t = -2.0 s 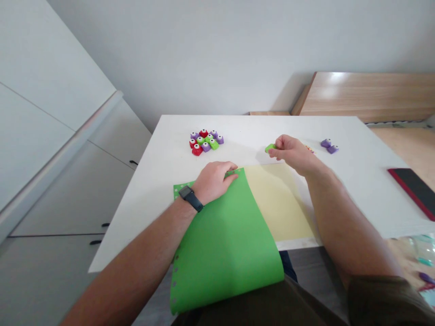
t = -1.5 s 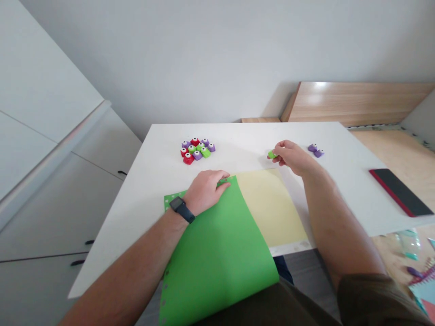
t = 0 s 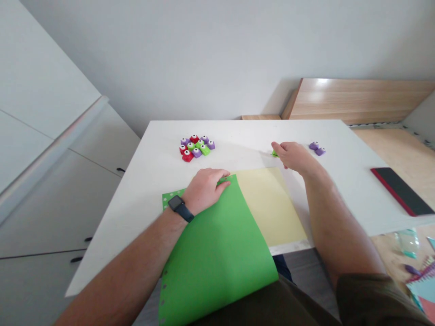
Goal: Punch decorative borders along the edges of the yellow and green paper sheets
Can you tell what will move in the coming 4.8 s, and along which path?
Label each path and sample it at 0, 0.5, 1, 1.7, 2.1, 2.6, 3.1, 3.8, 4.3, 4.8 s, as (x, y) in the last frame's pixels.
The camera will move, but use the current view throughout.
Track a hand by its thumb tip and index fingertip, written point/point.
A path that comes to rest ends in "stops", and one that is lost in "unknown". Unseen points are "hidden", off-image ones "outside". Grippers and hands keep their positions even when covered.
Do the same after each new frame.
right hand: (274, 143)/(279, 158) (275, 141)/(277, 156) (280, 133)/(278, 150) (271, 146)/(276, 155) (271, 147)/(276, 156) (272, 146)/(277, 156) stops

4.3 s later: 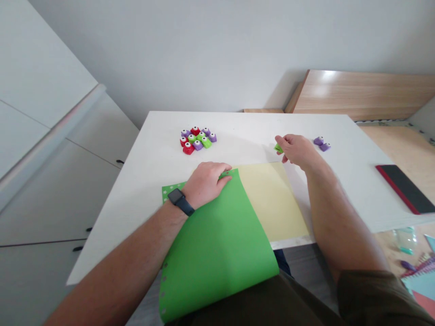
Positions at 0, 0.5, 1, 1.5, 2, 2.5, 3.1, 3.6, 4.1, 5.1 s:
right hand: (277, 138)/(279, 151) (277, 139)/(280, 151) (281, 134)/(283, 148) (284, 137)/(284, 151) (279, 143)/(279, 149) (275, 148)/(274, 151) (281, 137)/(280, 152) (281, 136)/(278, 150) (279, 141)/(280, 150) (277, 145)/(281, 148)

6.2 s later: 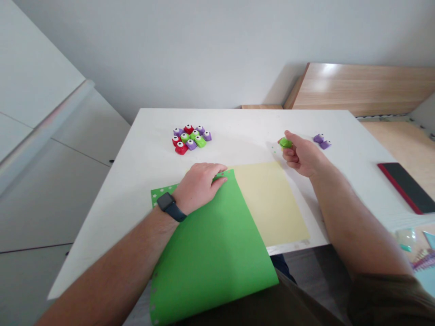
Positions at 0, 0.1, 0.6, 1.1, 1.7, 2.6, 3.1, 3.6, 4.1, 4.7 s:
right hand: (285, 133)/(287, 145) (285, 132)/(288, 145) (286, 133)/(283, 144) (283, 136)/(285, 146) (279, 141)/(286, 146) (282, 138)/(282, 145) (281, 140)/(283, 143) (282, 140)/(283, 143) (287, 132)/(285, 140) (290, 131)/(283, 141)

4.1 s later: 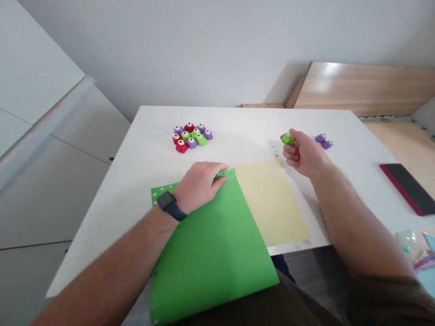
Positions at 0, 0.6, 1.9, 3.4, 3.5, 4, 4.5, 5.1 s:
green craft punch: (288, 139) (289, 139) (296, 134) (293, 135) stops
right hand: (289, 131)/(287, 140) (292, 130)/(285, 141) (298, 123)/(296, 135) (297, 127)/(293, 138) stops

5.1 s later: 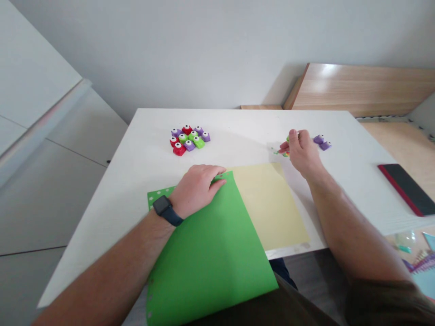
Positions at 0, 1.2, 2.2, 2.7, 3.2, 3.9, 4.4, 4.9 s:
green craft punch: (288, 139) (286, 140) (286, 139) (289, 137) (324, 136) (322, 144) (321, 151) (321, 151)
right hand: (293, 130)/(291, 139) (290, 131)/(288, 140) (291, 132)/(288, 140) (293, 130)/(290, 138) (317, 134)/(320, 134) (318, 140)/(328, 139) (253, 145)/(257, 135) (189, 148)/(187, 142)

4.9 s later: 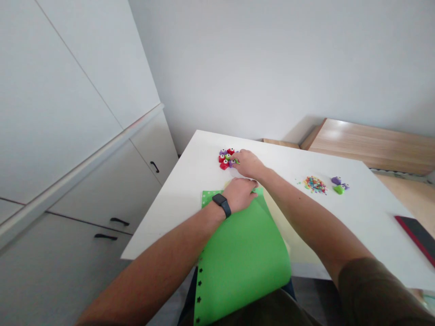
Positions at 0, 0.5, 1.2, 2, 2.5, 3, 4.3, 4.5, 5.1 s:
purple craft punch: (232, 164) (261, 167) (274, 181) (271, 181) (267, 179) (269, 181) stops
green paper sheet: (241, 250) (243, 247) (250, 242) (273, 239) (274, 242) (276, 243) (274, 237) (274, 237) (274, 240)
left hand: (257, 194)/(256, 190) (254, 189)/(254, 185) (251, 179)/(251, 175) (257, 181)/(253, 184) (261, 185)/(257, 187) stops
right hand: (232, 164)/(230, 160) (261, 169)/(264, 168) (271, 186)/(270, 178) (267, 189)/(267, 177) (264, 187)/(264, 175) (265, 189)/(265, 176) (263, 192)/(263, 180) stops

